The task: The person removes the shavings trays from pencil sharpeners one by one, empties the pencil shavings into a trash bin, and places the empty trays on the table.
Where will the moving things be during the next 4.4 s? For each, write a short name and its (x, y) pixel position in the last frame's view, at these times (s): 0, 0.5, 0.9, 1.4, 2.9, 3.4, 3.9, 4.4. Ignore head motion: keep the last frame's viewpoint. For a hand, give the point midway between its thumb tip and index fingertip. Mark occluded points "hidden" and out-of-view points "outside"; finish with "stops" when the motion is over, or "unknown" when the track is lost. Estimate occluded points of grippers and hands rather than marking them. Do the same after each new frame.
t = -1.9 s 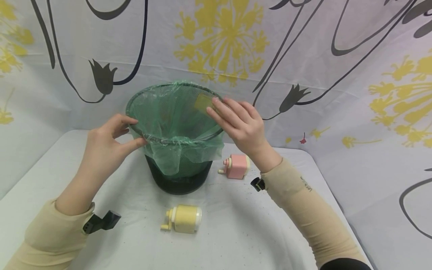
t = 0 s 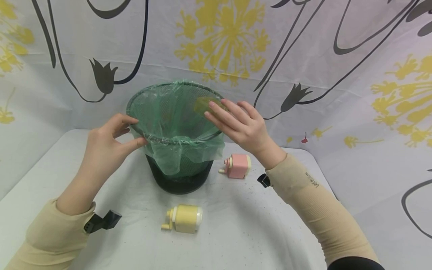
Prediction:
clear yellow shavings tray: (205, 106) (208, 101) (212, 101) (218, 99) (261, 106) (275, 117) (284, 131) (286, 143)
right hand: (219, 109) (225, 101) (227, 99) (230, 99) (268, 112) (281, 123) (288, 137) (292, 149)

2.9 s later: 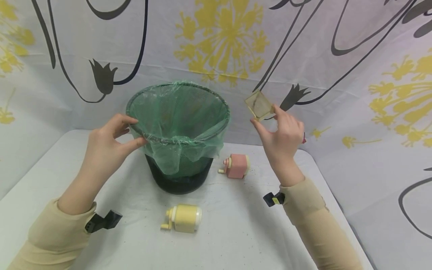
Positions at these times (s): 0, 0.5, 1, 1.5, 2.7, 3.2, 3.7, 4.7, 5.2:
clear yellow shavings tray: (260, 106) (273, 117) (282, 131) (284, 143) (282, 160) (281, 165) (280, 169) (276, 173) (276, 174)
right hand: (267, 112) (279, 123) (287, 137) (290, 149) (290, 165) (289, 168) (287, 172) (285, 176) (285, 178)

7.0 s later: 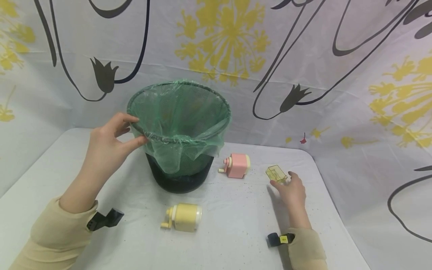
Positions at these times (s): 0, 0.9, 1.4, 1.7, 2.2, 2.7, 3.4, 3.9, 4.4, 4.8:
right hand: (286, 177) (267, 163) (255, 162) (250, 161) (247, 162) (247, 163) (249, 165) (250, 165) stops

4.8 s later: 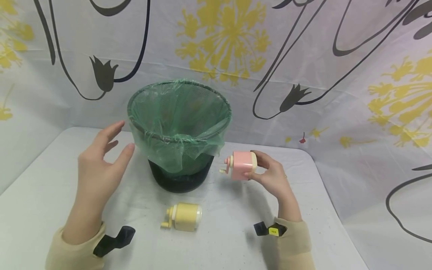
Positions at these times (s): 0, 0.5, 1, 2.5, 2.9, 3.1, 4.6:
pink pencil sharpener: (242, 165) (246, 166) (248, 168) (230, 186) (220, 190) (216, 191) (199, 195)
left hand: (131, 135) (132, 143) (143, 154) (181, 177) (192, 186) (199, 191) (201, 196)
right hand: (252, 163) (256, 164) (257, 166) (242, 186) (232, 190) (229, 190) (215, 194)

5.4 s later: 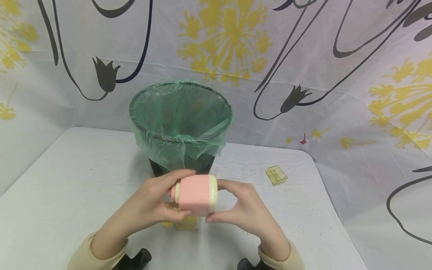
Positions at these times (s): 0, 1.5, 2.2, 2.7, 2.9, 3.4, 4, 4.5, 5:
pink pencil sharpener: (195, 195) (194, 196) (194, 196) (193, 196) (193, 196) (192, 196) (190, 197) (186, 197) (175, 191)
right hand: (210, 202) (210, 202) (211, 202) (211, 202) (211, 202) (211, 203) (212, 203) (212, 203) (220, 199)

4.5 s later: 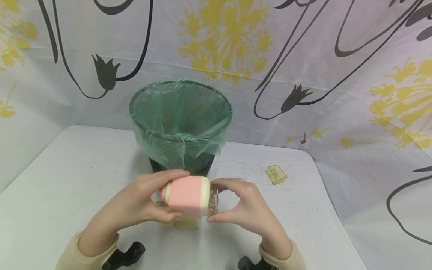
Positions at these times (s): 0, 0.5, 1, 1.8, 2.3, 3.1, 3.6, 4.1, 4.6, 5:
pink pencil sharpener: (186, 196) (175, 189) (173, 189) (156, 193) (147, 196) (140, 203) (139, 204) (138, 206) stops
clear pink shavings tray: (213, 200) (210, 196) (211, 195) (213, 192) (216, 190) (220, 188) stops
left hand: (189, 196) (177, 190) (174, 190) (157, 195) (149, 198) (142, 204) (142, 207) stops
right hand: (212, 202) (220, 197) (222, 196) (224, 194) (228, 193) (231, 191) stops

